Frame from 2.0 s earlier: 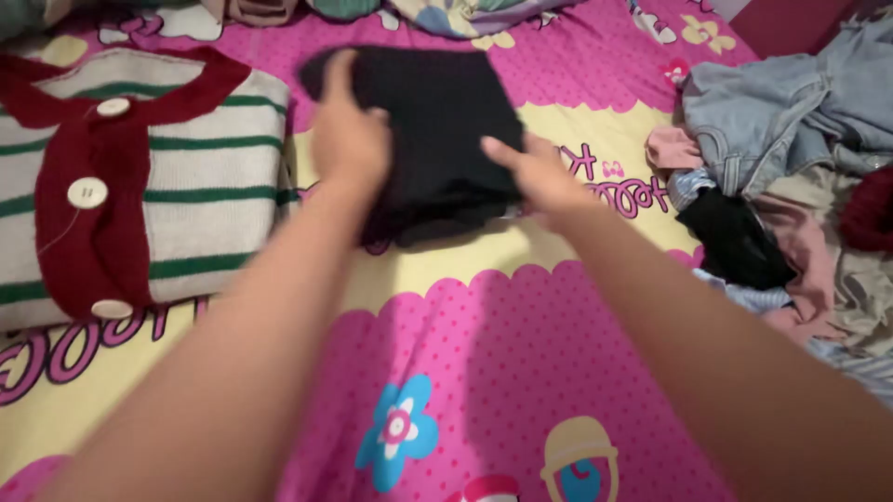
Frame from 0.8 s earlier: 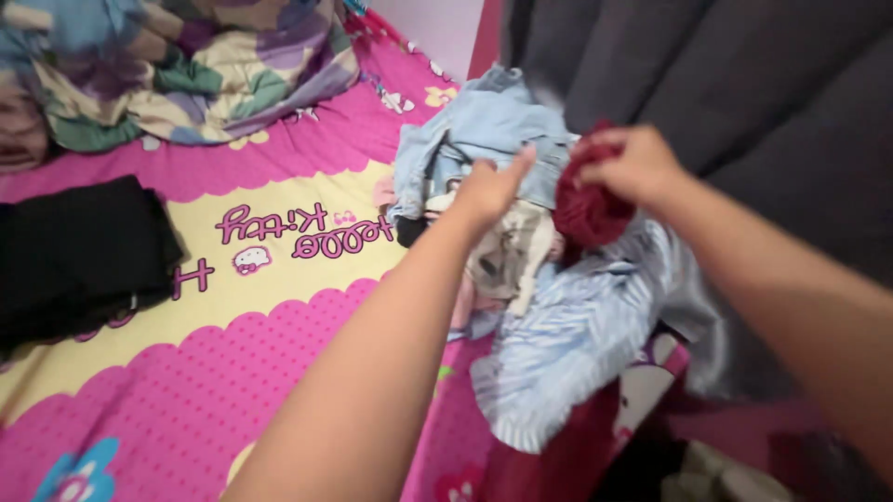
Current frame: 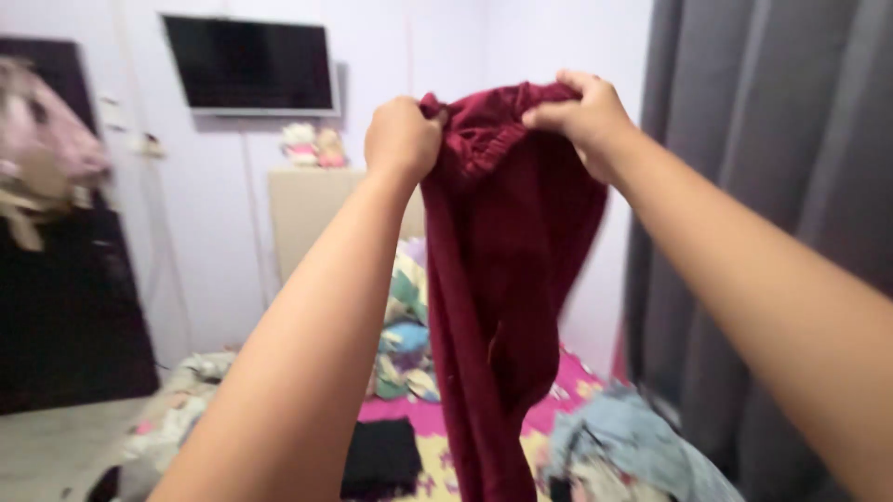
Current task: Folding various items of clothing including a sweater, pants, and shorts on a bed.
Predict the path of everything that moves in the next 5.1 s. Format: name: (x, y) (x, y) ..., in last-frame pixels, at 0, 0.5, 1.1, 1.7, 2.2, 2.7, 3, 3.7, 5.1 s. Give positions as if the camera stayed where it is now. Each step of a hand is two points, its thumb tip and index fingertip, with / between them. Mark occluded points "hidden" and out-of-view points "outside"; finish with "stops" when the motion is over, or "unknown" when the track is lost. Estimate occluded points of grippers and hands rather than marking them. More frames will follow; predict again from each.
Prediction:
maroon pants: (502, 265) (382, 261) (337, 275) (320, 269) (337, 256) (365, 305) (369, 327) (356, 363) outside
left hand: (443, 112)/(426, 123) (336, 140)/(309, 123) (279, 97)/(271, 90) (257, 80)/(237, 72) (262, 9)/(255, 21) (388, 142)/(386, 144) (381, 195)/(380, 190) (360, 229)/(355, 233) (386, 434)/(373, 453)
right hand: (532, 118)/(547, 78) (459, 129)/(485, 116) (431, 141)/(439, 117) (447, 110)/(442, 100) (407, 61)/(403, 73) (389, 122)/(376, 128) (398, 197)/(392, 198) (393, 261)/(418, 272) (446, 447)/(426, 449)

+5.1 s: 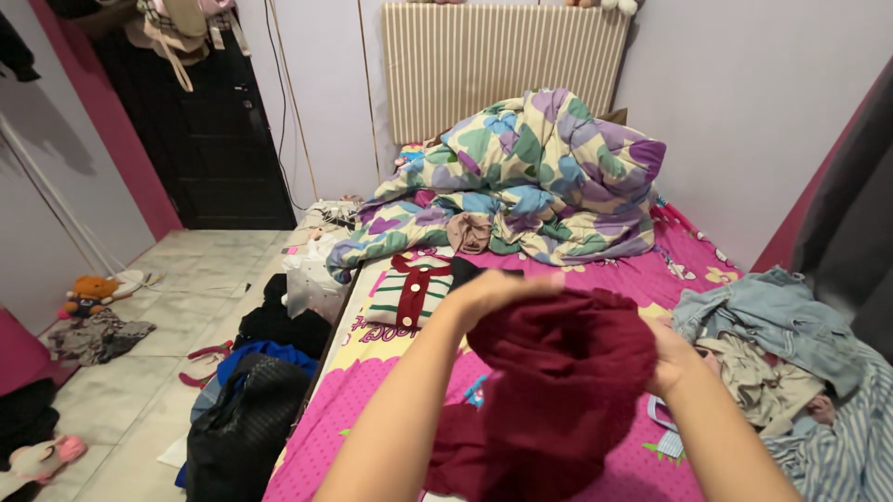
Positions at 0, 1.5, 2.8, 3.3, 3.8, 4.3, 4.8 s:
maroon pants: (555, 383) (577, 432) (578, 433) (567, 400) (555, 389) (560, 391) (571, 397)
left hand: (553, 288)/(528, 306) (568, 353)/(581, 356) (547, 365)/(555, 367) (555, 332)/(542, 318) (577, 271)/(589, 296) (515, 301)/(514, 300) (564, 280)/(582, 304)
right hand: (604, 312)/(582, 310) (618, 404)/(610, 395) (627, 384)/(620, 357) (638, 340)/(617, 338) (623, 322)/(620, 319) (623, 309)/(582, 306) (621, 349)/(610, 334)

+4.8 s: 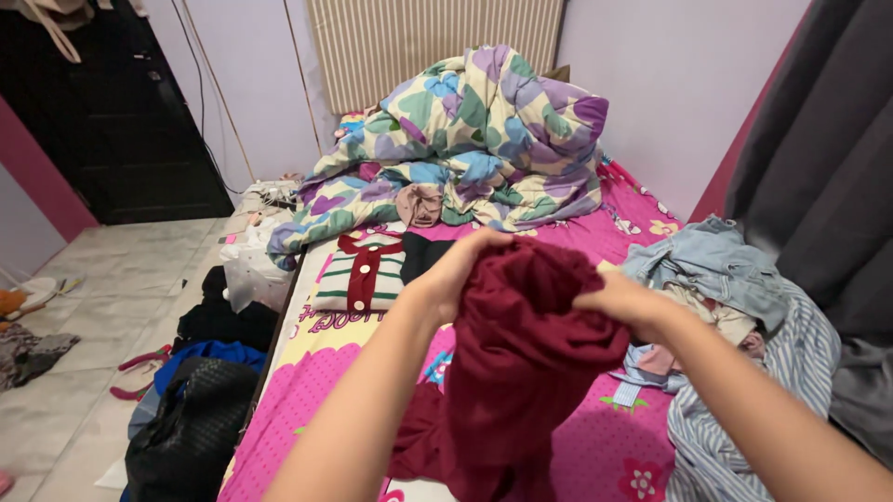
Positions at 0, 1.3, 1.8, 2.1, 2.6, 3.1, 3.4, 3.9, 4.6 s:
maroon pants: (523, 356) (570, 324) (503, 333) (457, 294) (522, 346) (515, 362) (512, 337) (522, 351) (533, 346)
left hand: (507, 240)/(528, 263) (582, 212)/(603, 213) (510, 198)/(532, 221) (397, 237)/(389, 237) (509, 243)/(501, 248) (515, 248)/(505, 269) (451, 247)/(466, 249) (529, 276)/(515, 281) (539, 268)/(528, 268)
right hand: (570, 303)/(559, 290) (636, 254)/(643, 236) (549, 262)/(535, 253) (627, 195)/(609, 205) (557, 239)/(547, 237) (555, 275)/(546, 274) (589, 274)/(583, 269) (561, 278)/(544, 284) (587, 261)/(561, 265)

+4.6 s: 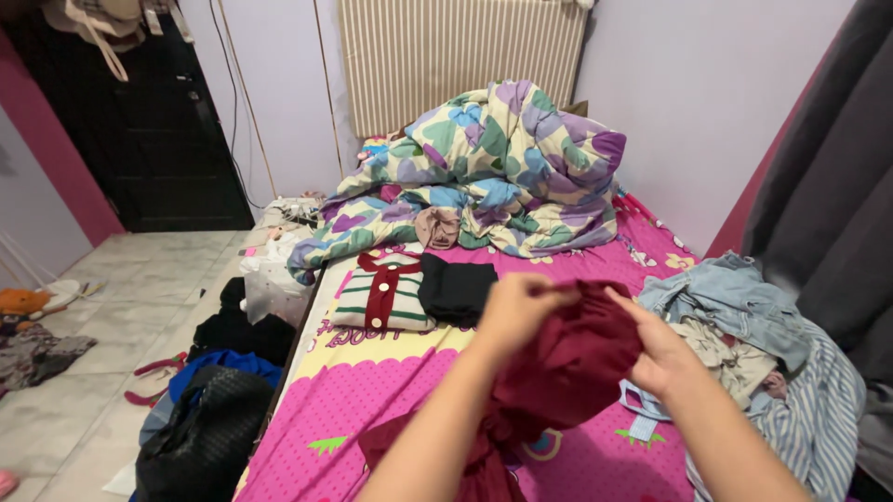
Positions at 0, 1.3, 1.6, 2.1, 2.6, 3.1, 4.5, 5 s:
maroon pants: (558, 374) (540, 361) (555, 365) (571, 349) (565, 362) (569, 368) (570, 329) (525, 356)
left hand: (568, 297)/(556, 296) (500, 273)/(491, 285) (568, 261)/(551, 242) (588, 300)/(577, 266) (567, 331)/(570, 320) (524, 335)/(525, 326) (483, 305)/(478, 293) (568, 193)/(582, 200)
right hand: (613, 293)/(587, 295) (589, 303)/(613, 300) (582, 277)/(590, 274) (676, 223)/(672, 226) (619, 237)/(605, 245) (658, 255)/(639, 266) (811, 180)/(816, 168) (509, 341)/(568, 268)

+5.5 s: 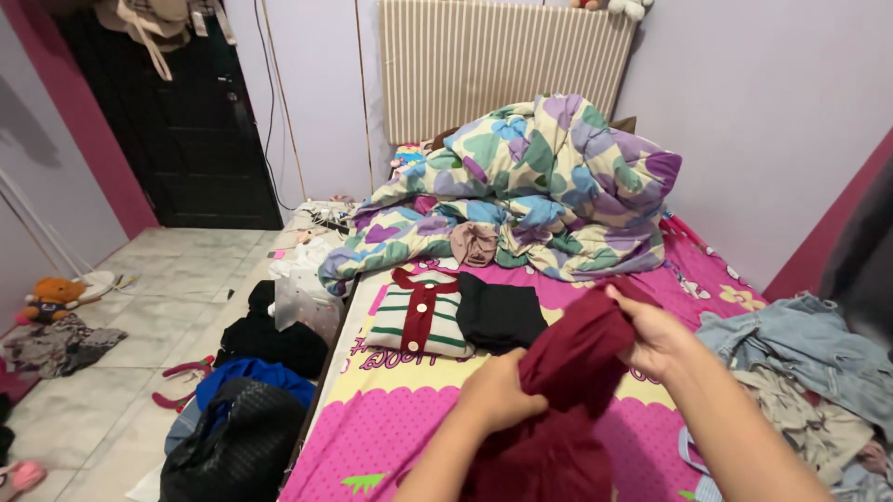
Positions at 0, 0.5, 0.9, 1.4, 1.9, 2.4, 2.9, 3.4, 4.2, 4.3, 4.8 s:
maroon pants: (565, 397) (538, 392) (502, 341) (505, 397) (526, 368) (533, 348) (549, 310) (534, 366) (554, 270) (554, 244) (544, 256)
left hand: (542, 405)/(527, 360) (541, 290)/(513, 285) (472, 232)/(441, 231) (511, 309)/(516, 317) (501, 279)/(480, 246) (417, 243)/(440, 226) (514, 251)/(525, 253) (520, 293)/(509, 233) (464, 169)/(463, 151) (466, 146)/(471, 127) (408, 107)/(439, 108)
right hand: (611, 290)/(594, 295) (546, 363)/(555, 375) (625, 338)/(603, 327) (588, 398)/(580, 373) (623, 307)/(592, 303) (684, 311)/(673, 323) (674, 239)/(667, 205) (608, 340)/(601, 325) (731, 179)/(713, 193) (756, 139)/(731, 166) (707, 219)/(709, 228)

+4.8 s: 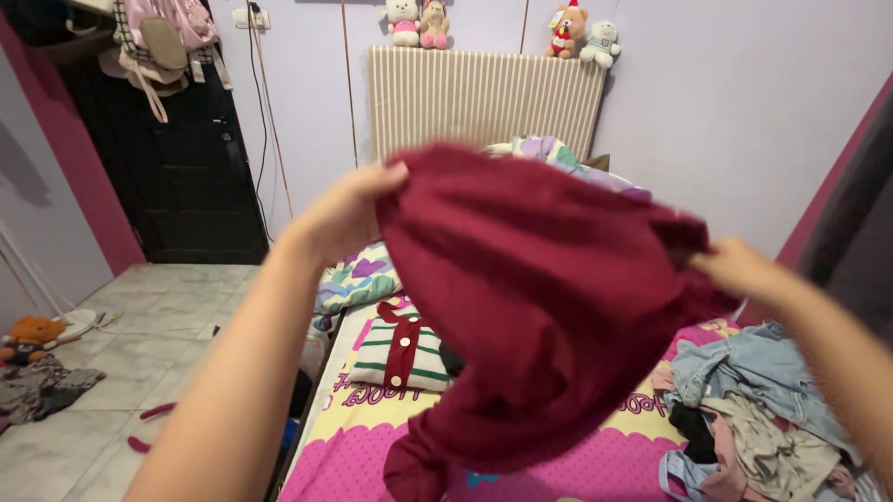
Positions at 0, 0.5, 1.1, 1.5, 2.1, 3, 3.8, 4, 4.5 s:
maroon pants: (530, 300) (491, 427) (499, 419) (513, 421) (515, 398) (548, 478) (534, 397) (519, 294) (585, 149)
left hand: (403, 169)/(431, 168) (510, 358)/(527, 350) (502, 326)/(506, 324) (497, 309)/(504, 316) (534, 311)/(544, 319) (434, 390)/(512, 409) (464, 319)/(474, 310) (466, 163)/(466, 161) unknown
right hand: (683, 263)/(686, 271) (529, 459)/(512, 429) (527, 362)/(535, 341) (577, 317)/(561, 335) (561, 371)/(523, 403) (658, 466)/(609, 450) (671, 347)/(648, 345) (653, 227)/(647, 245) (755, 79)/(740, 62)

